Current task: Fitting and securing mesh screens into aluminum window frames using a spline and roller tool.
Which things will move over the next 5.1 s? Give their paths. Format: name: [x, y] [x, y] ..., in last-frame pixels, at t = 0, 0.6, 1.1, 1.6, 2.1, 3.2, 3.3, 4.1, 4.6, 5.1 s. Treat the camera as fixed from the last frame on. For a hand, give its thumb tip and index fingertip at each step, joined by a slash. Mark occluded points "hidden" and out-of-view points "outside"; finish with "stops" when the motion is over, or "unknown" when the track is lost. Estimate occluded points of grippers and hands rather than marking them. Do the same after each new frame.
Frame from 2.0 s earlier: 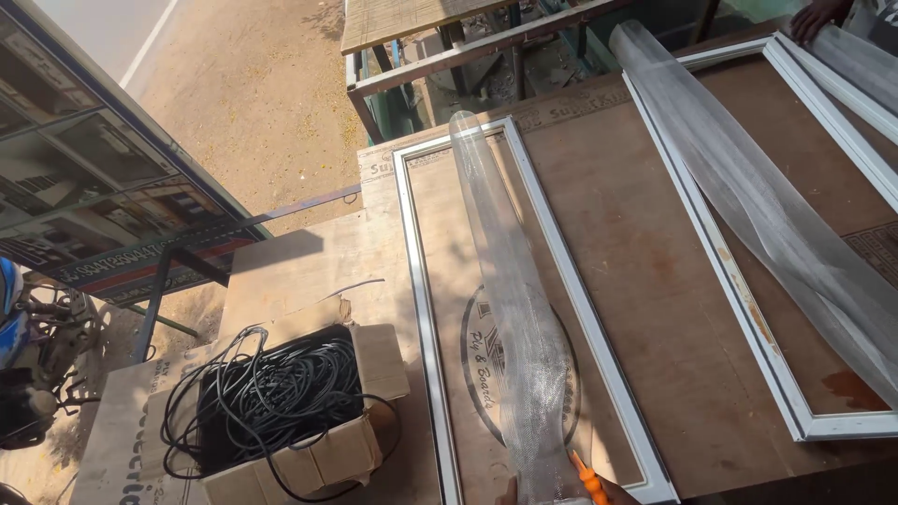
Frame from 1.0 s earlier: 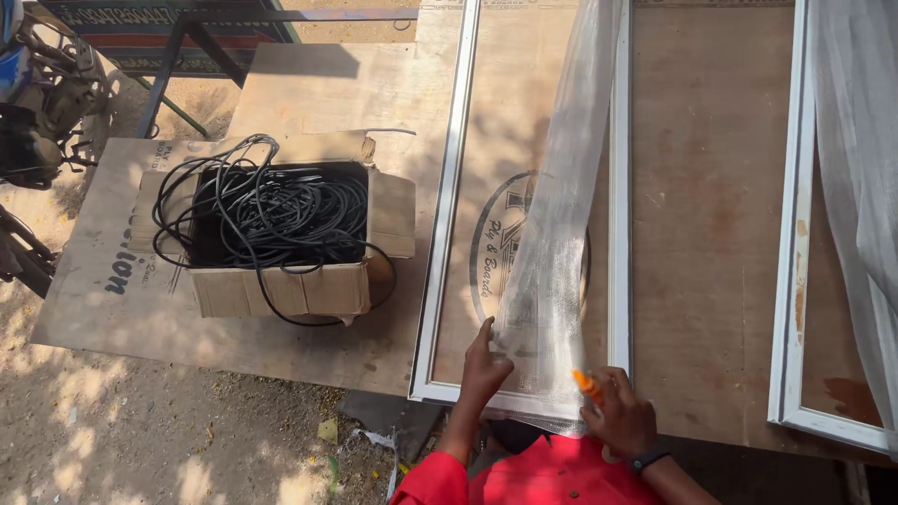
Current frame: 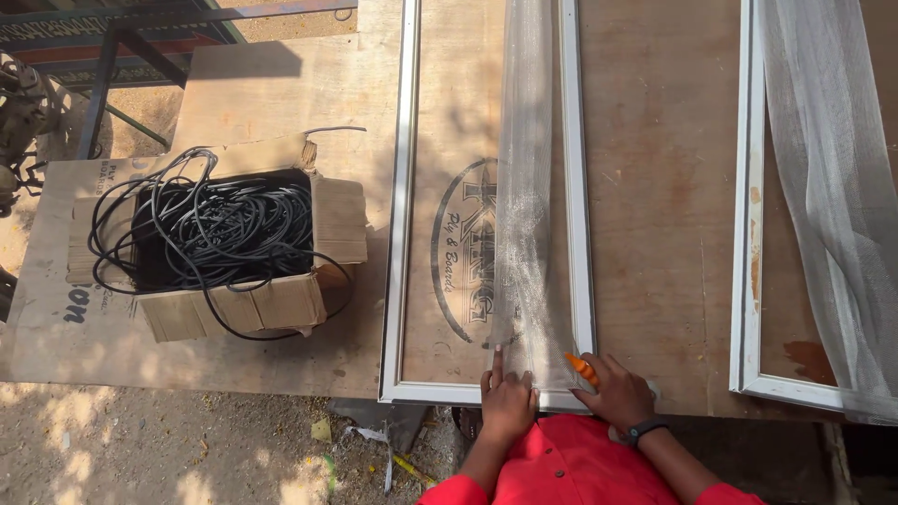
orange spline roller: [586, 372] [567, 391] [590, 399] [663, 375] [669, 364] [711, 315] [717, 312] [632, 260] [634, 262] [658, 247]
silver mesh sheet: [528, 196] [525, 210] [523, 223] [552, 259] [569, 227] [572, 214] [573, 209] [586, 199] [587, 201] [590, 210]
white aluminum window frame: [488, 182] [488, 182] [488, 182] [488, 182] [546, 212] [531, 226] [542, 223] stops
left hand: [534, 393]/[527, 378] [531, 381]/[525, 382] [543, 378]/[534, 372] [542, 387]/[527, 355] [533, 380]/[537, 348] [612, 306]/[566, 304] [607, 303]/[563, 301] [629, 302]/[587, 303] [591, 301]/[554, 303] [627, 308]/[581, 312]
right hand: [571, 393]/[582, 357] [561, 409]/[576, 365] [561, 412]/[579, 367] [636, 370]/[648, 366] [644, 365]/[657, 355] [686, 291]/[688, 306] [710, 286]/[709, 300] [637, 278]/[616, 274] [634, 280]/[622, 272] [644, 268]/[636, 264]

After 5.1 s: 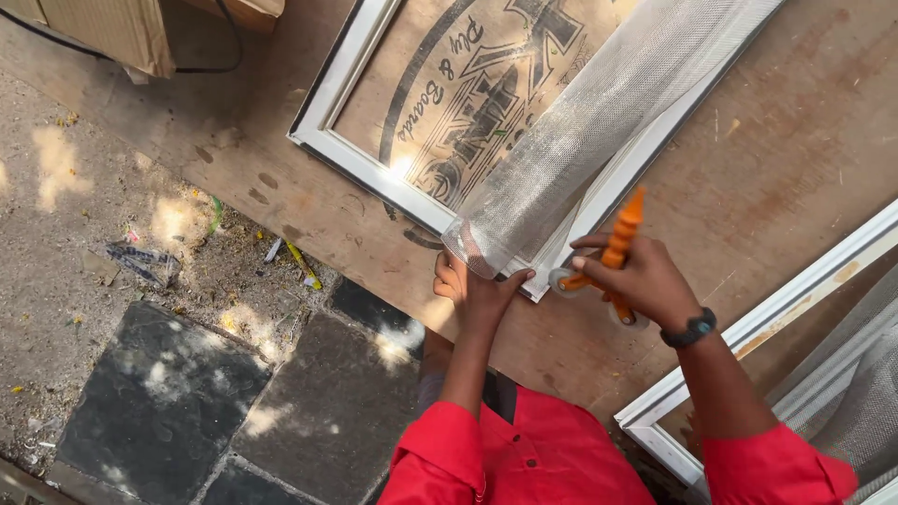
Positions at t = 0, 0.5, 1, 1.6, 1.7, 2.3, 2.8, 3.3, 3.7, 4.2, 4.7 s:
orange spline roller: [616, 252] [566, 235] [550, 226] [545, 256] [538, 264] [540, 258] [534, 239] [552, 221] [552, 216] [530, 239] [531, 238]
silver mesh sheet: [596, 133] [593, 134] [590, 129] [572, 129] [573, 130] [573, 122] [580, 106] [586, 99] [604, 105] [585, 132] [598, 117]
left hand: [535, 275]/[488, 243] [541, 274]/[495, 236] [526, 269]/[483, 219] [512, 254]/[477, 225] [511, 258]/[484, 227] [503, 253]/[479, 215] [501, 255]/[481, 216] [504, 256]/[480, 230] [478, 222]/[465, 223] [483, 227]/[468, 228] [472, 216]/[467, 218]
right hand: [576, 266]/[577, 249] [530, 251]/[539, 245] [525, 245]/[538, 241] [519, 271]/[528, 259] [519, 272]/[525, 262] [516, 266]/[526, 257] [512, 260]/[521, 249] [510, 242]/[518, 230] [510, 242]/[520, 226] [498, 252]/[510, 242] [511, 256]/[522, 248]

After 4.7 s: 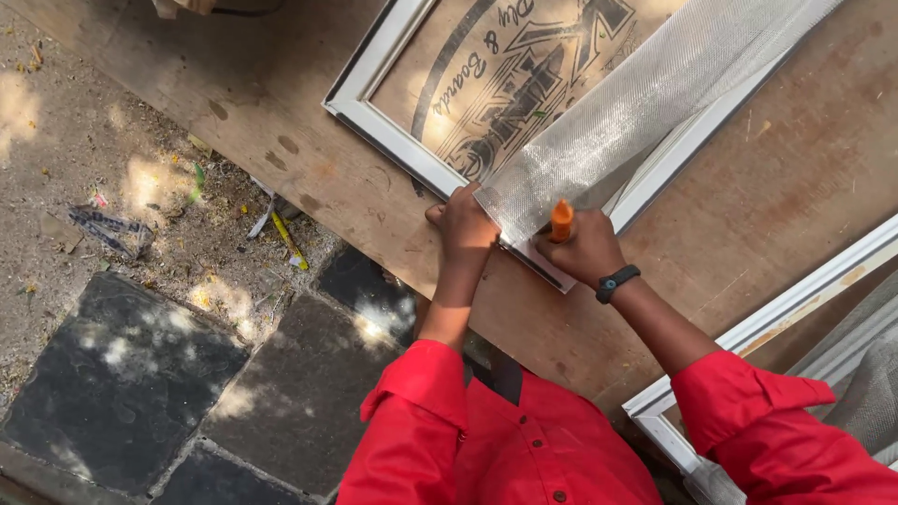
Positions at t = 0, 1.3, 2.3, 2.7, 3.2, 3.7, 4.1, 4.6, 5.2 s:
orange spline roller: [561, 223] [542, 225] [573, 226] [555, 203] [565, 233] [533, 188] [529, 166] [508, 182] [516, 200]
silver mesh sheet: [638, 109] [633, 104] [593, 118] [594, 115] [597, 118] [600, 102] [594, 109] [588, 104] [542, 90]
left hand: [495, 197]/[489, 199] [494, 217]/[487, 206] [444, 170]/[448, 158] [458, 167]/[447, 163] [449, 165]/[445, 158] [462, 164]/[447, 164] [466, 166]/[449, 163] [442, 165]/[448, 149] [375, 140]/[380, 136]
right hand: [540, 240]/[549, 233] [531, 243]/[543, 240] [524, 225]/[524, 214] [509, 211]/[513, 202] [550, 255]/[567, 251] [486, 199]/[491, 193] [474, 183]/[481, 174] [518, 214]/[530, 212] [485, 207]/[493, 201]

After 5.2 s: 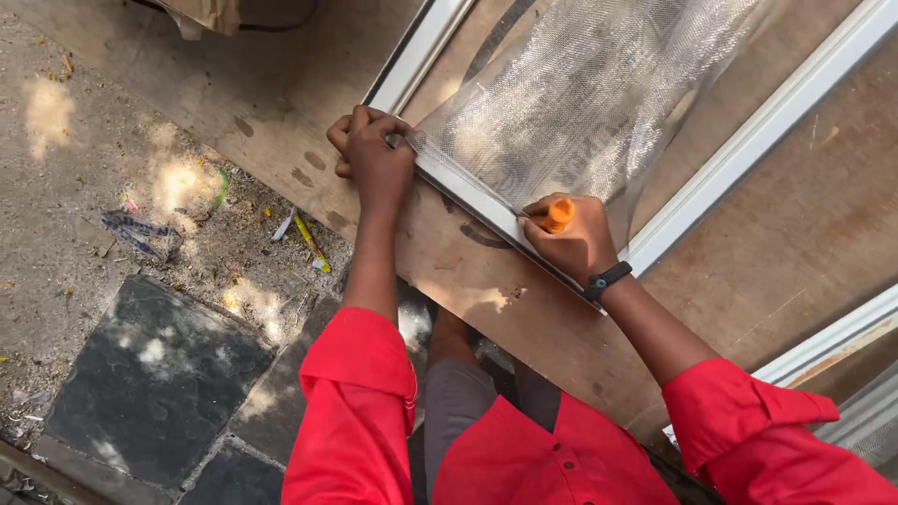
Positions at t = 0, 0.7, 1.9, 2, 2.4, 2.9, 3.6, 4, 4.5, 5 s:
orange spline roller: [557, 215] [544, 164] [537, 147] [534, 149] [525, 167] [552, 205] [615, 200] [568, 208] [602, 243] [655, 240]
silver mesh sheet: [589, 98] [608, 102] [614, 89] [611, 97] [615, 97] [590, 108] [595, 109] [590, 106] [594, 125] [595, 132]
right hand: [524, 221]/[531, 215] [486, 179]/[491, 171] [490, 189]/[501, 179] [490, 187]/[498, 177] [495, 199]/[503, 187] [520, 233]/[526, 222] [557, 234]/[566, 222] [534, 230]/[538, 218] [569, 261]/[577, 251] [593, 254]/[599, 240]

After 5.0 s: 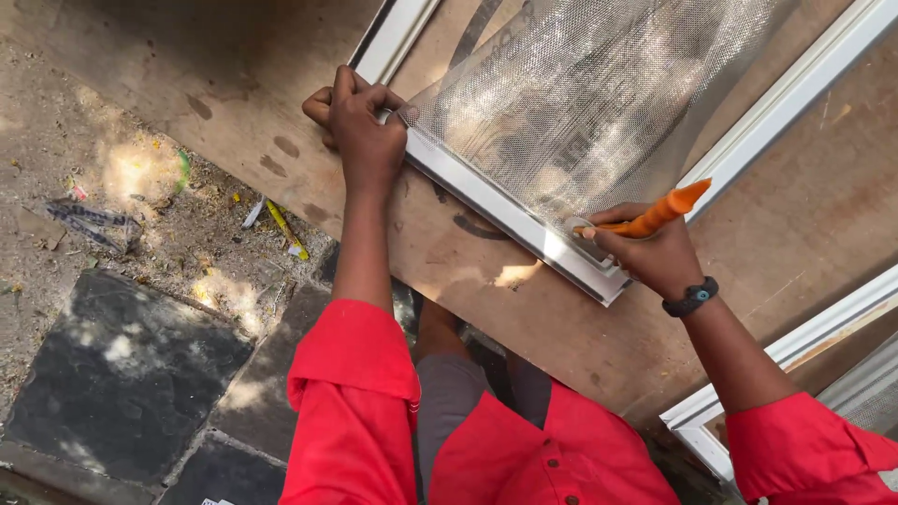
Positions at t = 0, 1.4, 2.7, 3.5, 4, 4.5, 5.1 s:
orange spline roller: [651, 217] [597, 230] [440, 90] [447, 88] [409, 42] [411, 76] [497, 147]
silver mesh sheet: [589, 105] [601, 97] [584, 24] [573, 12] [561, 13] [560, 23] [547, 45]
left hand: [393, 122]/[400, 121] [393, 117]/[401, 113] [373, 99]/[374, 90] [354, 58]/[344, 50] [352, 48]/[336, 32] [348, 63]/[338, 61] [335, 76]/[336, 67]
right hand: [588, 234]/[593, 220] [600, 259]/[613, 254] [416, 104]/[431, 105] [395, 88]/[398, 79] [402, 88]/[426, 84] [357, 77]/[360, 66] [482, 175]/[497, 167]

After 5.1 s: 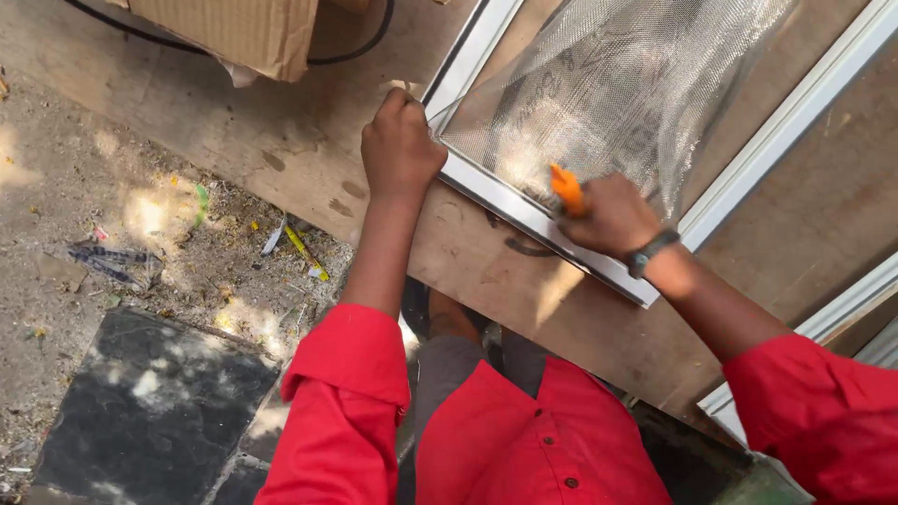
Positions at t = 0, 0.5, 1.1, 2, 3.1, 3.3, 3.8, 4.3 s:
orange spline roller: [568, 192] [666, 208] [655, 213] [606, 231] [702, 279] [726, 304] [717, 315] [728, 314]
silver mesh sheet: [610, 98] [593, 127] [583, 132] [586, 127] [611, 133] stops
left hand: [417, 135]/[419, 127] [413, 134]/[416, 124] [402, 123]/[410, 116] [403, 119]/[407, 105] [566, 227]/[582, 206] [617, 298]/[636, 275] [613, 293]/[622, 289] [619, 291]/[631, 287]
right hand: [556, 219]/[567, 209] [596, 233]/[601, 224] [593, 242]/[598, 230] [580, 252]/[579, 241] [651, 286]/[647, 273] [670, 301]/[666, 286] [693, 305]/[711, 288] [635, 275]/[642, 274]

